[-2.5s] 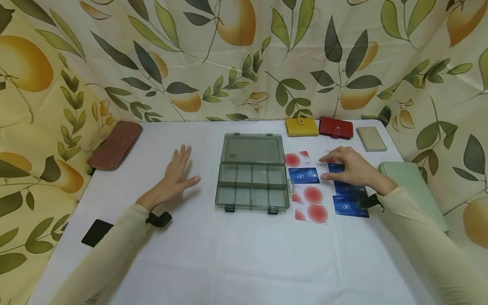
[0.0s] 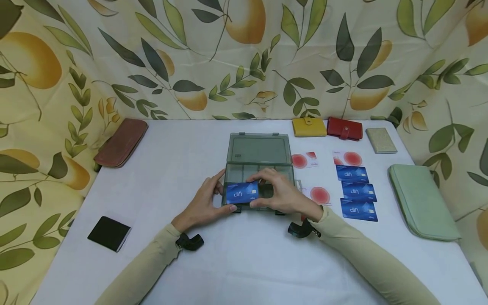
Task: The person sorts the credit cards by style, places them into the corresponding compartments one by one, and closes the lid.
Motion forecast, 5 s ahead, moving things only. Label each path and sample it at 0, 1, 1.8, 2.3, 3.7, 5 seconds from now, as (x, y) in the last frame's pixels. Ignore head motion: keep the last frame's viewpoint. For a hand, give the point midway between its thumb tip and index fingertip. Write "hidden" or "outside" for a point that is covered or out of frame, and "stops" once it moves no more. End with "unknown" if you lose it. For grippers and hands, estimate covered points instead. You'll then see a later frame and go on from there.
blue credit card: (352, 174) (352, 174) (358, 174) (329, 155) (242, 198) (242, 198)
blue credit card: (358, 191) (358, 191) (358, 191) (358, 191) (356, 191) (302, 165)
right hand: (258, 193) (368, 171) (374, 173) (348, 156) (352, 181) (320, 164)

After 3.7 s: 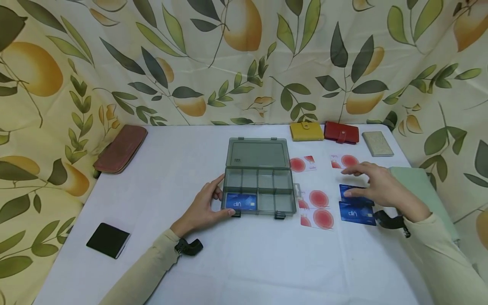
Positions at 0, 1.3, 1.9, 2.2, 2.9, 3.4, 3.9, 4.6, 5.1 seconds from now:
blue credit card: (354, 193) (300, 168) (244, 195) (241, 202) (241, 202) (241, 202) (241, 202) hidden hidden
blue credit card: (357, 213) (357, 213) (357, 213) (357, 213) (357, 213) (356, 211) (327, 181) (245, 197) (241, 201)
right hand: (350, 183) (317, 167) (261, 197) (263, 196) (361, 201) (365, 210) (339, 177) (260, 200) (286, 173)

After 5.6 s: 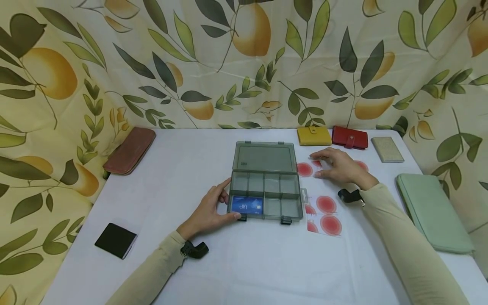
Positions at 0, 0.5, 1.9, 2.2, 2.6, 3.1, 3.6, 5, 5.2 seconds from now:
white card with red circles: (310, 169) (314, 166) (280, 207) (280, 207) (280, 207) (280, 207) (280, 207) hidden hidden
white card with red circles: (358, 166) (358, 166) (358, 166) (358, 166) (355, 168) (354, 172) (334, 169) (279, 207) (279, 207)
right hand: (320, 166) (325, 168) (314, 190) (360, 169) (367, 168) (366, 173) (349, 168) (330, 201) (333, 200)

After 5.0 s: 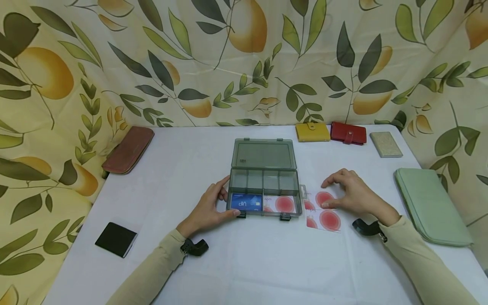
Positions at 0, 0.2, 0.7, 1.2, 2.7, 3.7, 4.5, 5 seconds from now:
white card with red circles: (319, 200) (320, 198) (323, 177) (290, 196) (276, 204) (276, 204) hidden hidden
white card with red circles: (323, 220) (323, 220) (323, 220) (323, 220) (324, 217) (290, 195) (280, 203) (280, 203)
right hand: (329, 197) (331, 196) (336, 176) (305, 198) (339, 218) (308, 197) (310, 178) (311, 176)

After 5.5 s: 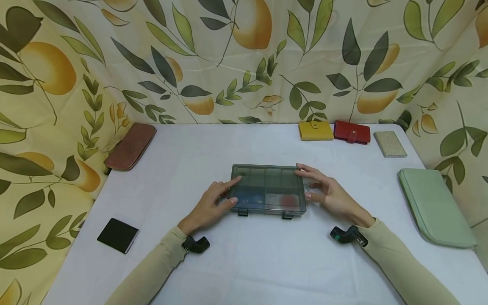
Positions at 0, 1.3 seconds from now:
left hand: (245, 187) (248, 197)
right hand: (308, 184) (294, 197)

